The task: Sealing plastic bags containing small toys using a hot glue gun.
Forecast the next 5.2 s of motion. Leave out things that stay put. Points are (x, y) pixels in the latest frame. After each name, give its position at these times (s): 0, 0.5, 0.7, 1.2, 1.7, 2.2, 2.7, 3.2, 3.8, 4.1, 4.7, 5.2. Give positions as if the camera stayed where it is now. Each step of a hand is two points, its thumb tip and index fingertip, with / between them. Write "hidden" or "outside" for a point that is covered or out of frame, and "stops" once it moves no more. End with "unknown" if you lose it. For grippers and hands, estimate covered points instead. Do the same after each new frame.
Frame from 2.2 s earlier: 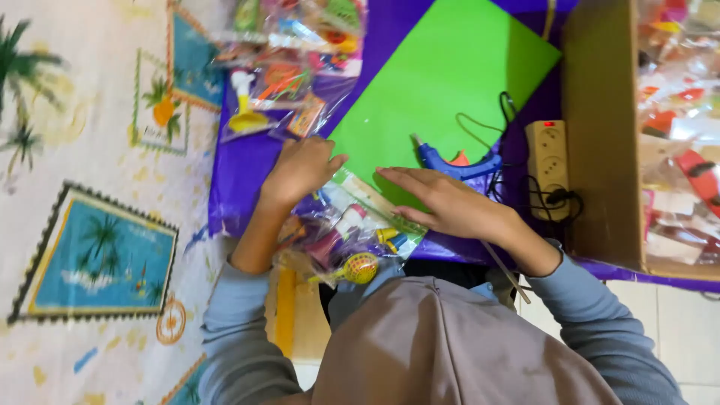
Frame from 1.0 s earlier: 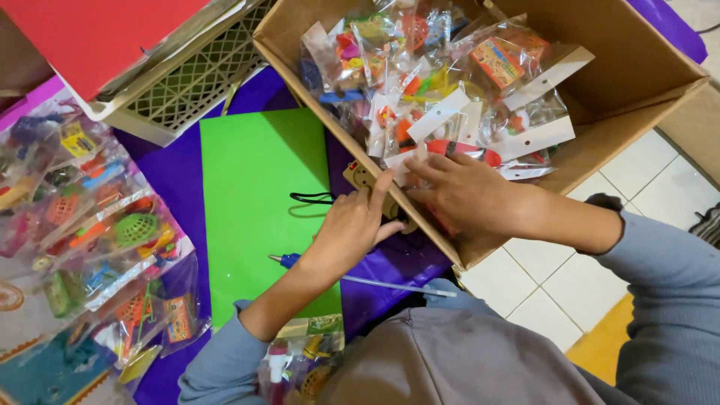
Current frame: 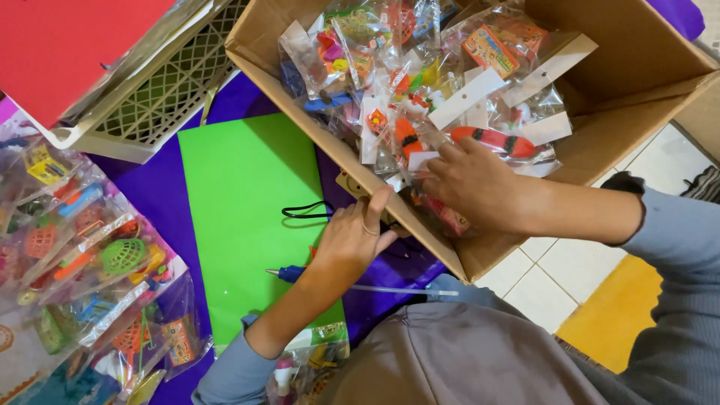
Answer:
blue hot glue gun: (292, 275) (292, 275) (292, 275) (292, 275) (292, 275) (292, 275) (292, 275) (292, 275) (292, 275) (292, 275) (298, 293) (303, 270)
clear bag with small white and red toy: hidden hidden hidden hidden hidden (483, 122) (437, 115) (388, 348) (321, 390) (307, 396) outside outside
clear bag with red toy skateboard: (493, 141) (465, 177) (463, 182) (458, 195) stops
left hand: (396, 233)/(385, 181) (396, 233)/(384, 182) (396, 234)/(383, 183) (400, 231)/(386, 182) (392, 231)/(385, 189) (391, 230)/(383, 188) (394, 239)/(388, 190) (369, 343)/(341, 306) (311, 391)/(304, 376) (285, 404)/(290, 389) outside outside
right hand: (444, 186)/(433, 185) (454, 178)/(441, 135) (455, 198)/(438, 177) (468, 170)/(453, 172) (459, 180)/(437, 158) (468, 155)/(469, 156) (490, 112)/(474, 115) (434, 329)/(409, 338) (323, 372)/(328, 373) (308, 363)/(283, 353) (303, 314)/(274, 320) (319, 282)/(287, 290)

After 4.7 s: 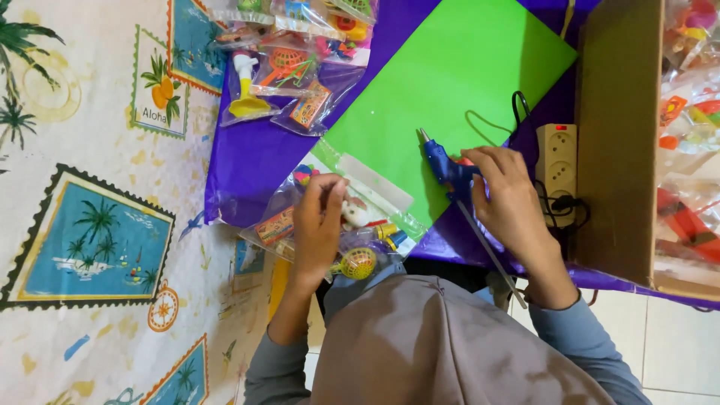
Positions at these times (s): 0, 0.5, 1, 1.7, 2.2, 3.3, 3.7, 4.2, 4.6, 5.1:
blue hot glue gun: (448, 171) (444, 167) (432, 130) (380, 135) (380, 147) (372, 151) stops
clear bag with small white and red toy: (358, 206) (313, 201) (309, 202) (345, 195) (353, 205) (357, 206) stops
left hand: (339, 185)/(347, 184) (287, 181)/(295, 180) (284, 182)/(288, 176) (337, 171)/(332, 154) (343, 182)/(335, 166) (337, 187)/(334, 169) stops
right hand: (479, 178)/(465, 155) (475, 180)/(456, 157) (429, 163)/(422, 155) (371, 153)/(377, 146) (371, 163)/(378, 160) (367, 164)/(375, 160) (369, 168)/(375, 162) (371, 169)/(376, 163) stops

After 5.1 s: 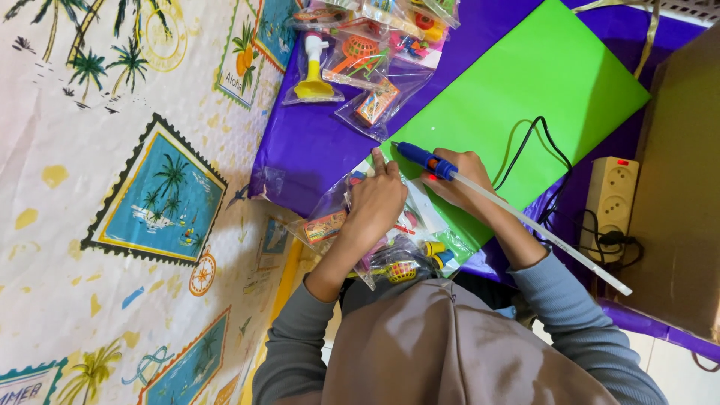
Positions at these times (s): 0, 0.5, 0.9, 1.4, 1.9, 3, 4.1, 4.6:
blue hot glue gun: (426, 160) (427, 160) (430, 160) (455, 143) (440, 150) (430, 154) (456, 160) (482, 166)
clear bag with small white and red toy: (411, 211) (410, 212) (409, 211) (409, 207) (390, 176) (381, 177) (357, 177) (360, 176)
left hand: (398, 190)/(391, 170) (398, 189)/(390, 169) (398, 188)/(390, 169) (404, 184)/(390, 170) (378, 157)/(377, 145) (376, 150)/(385, 145) (402, 159)/(396, 148) (414, 187)/(400, 156)
right hand: (428, 176)/(438, 175) (430, 176)/(441, 176) (432, 177)/(442, 176) (448, 168)/(454, 162) (423, 172)/(431, 166) (416, 170)/(424, 163) (435, 172)/(441, 177) (468, 179)/(475, 182)

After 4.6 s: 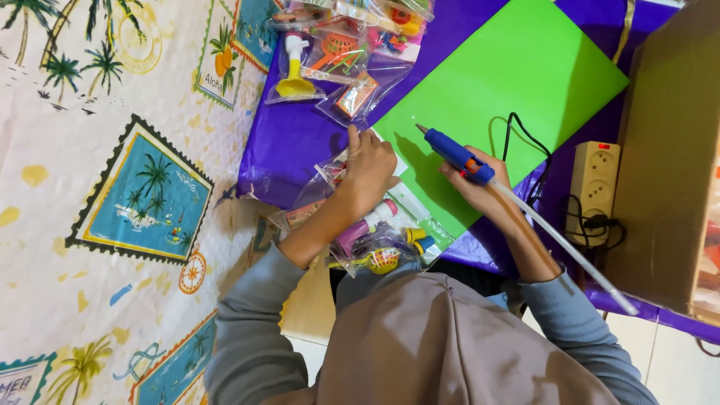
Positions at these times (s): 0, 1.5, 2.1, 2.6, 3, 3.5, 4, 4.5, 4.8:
blue hot glue gun: (458, 155) (459, 166) (453, 167) (419, 152) stops
clear bag with small white and red toy: (343, 171) (346, 170) (343, 164) (356, 163) stops
left hand: (396, 179)/(380, 149) (393, 178)/(386, 159) (390, 147)/(379, 147) (378, 129)/(369, 135) (380, 128)/(368, 133) (379, 129)/(366, 132) stops
right hand: (445, 168)/(452, 171) (445, 179)/(457, 185) (447, 181)/(451, 188) (415, 169)/(427, 168) (412, 166)/(425, 167) (411, 166)/(426, 169) (411, 166)/(427, 171) stops

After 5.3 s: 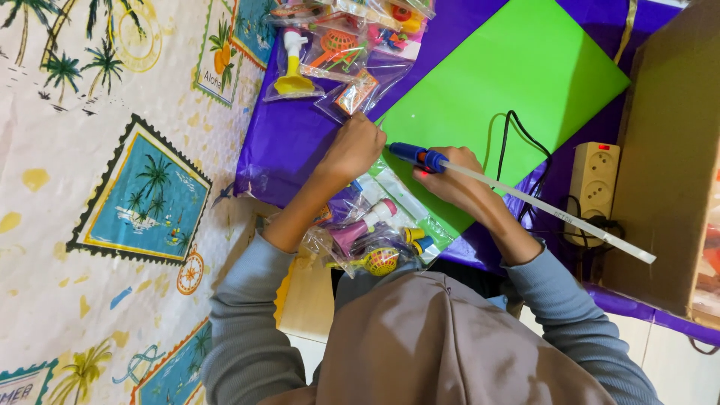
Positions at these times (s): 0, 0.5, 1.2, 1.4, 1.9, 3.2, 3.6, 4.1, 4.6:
blue hot glue gun: (419, 155) (408, 137) (454, 149) (457, 151) (463, 154) (455, 157) (460, 155) (464, 159) (442, 171)
clear bag with small white and red toy: (356, 164) (355, 166) (336, 169) (340, 167) (343, 166) (340, 167) (342, 166) (338, 170) (355, 163)
left hand: (380, 134)/(367, 134) (379, 133)/(367, 135) (387, 151)/(377, 152) (391, 159)/(378, 146) (399, 171)/(382, 141) (391, 161)/(385, 145) (396, 166)/(384, 153) (391, 148)/(382, 152) (385, 136)/(378, 142)
right hand: (414, 172)/(432, 179) (404, 159)/(423, 151) (445, 169)/(457, 170) (448, 170)/(457, 170) (452, 174)/(461, 174) (443, 170)/(448, 171) (445, 169)/(450, 170) (449, 173)/(455, 178) (435, 187)/(447, 185)

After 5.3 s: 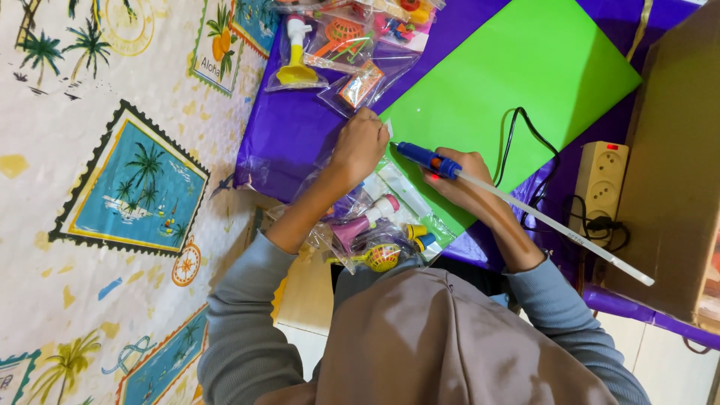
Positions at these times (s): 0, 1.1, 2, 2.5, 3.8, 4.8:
blue hot glue gun: (429, 160) (429, 158) (422, 148) (466, 164) (474, 166) (440, 172)
clear bag with small white and red toy: (358, 155) (359, 154) (356, 156) (343, 157) stops
left hand: (386, 129)/(381, 136) (386, 131)/(381, 136) (386, 131)/(380, 138) (399, 159)/(390, 148) (405, 170)/(391, 143) (394, 144)/(397, 133)
right hand: (425, 174)/(437, 175) (425, 172)/(441, 176) (425, 169)/(439, 167) (463, 187)/(478, 189) (463, 187)/(475, 185) (436, 188)/(448, 186)

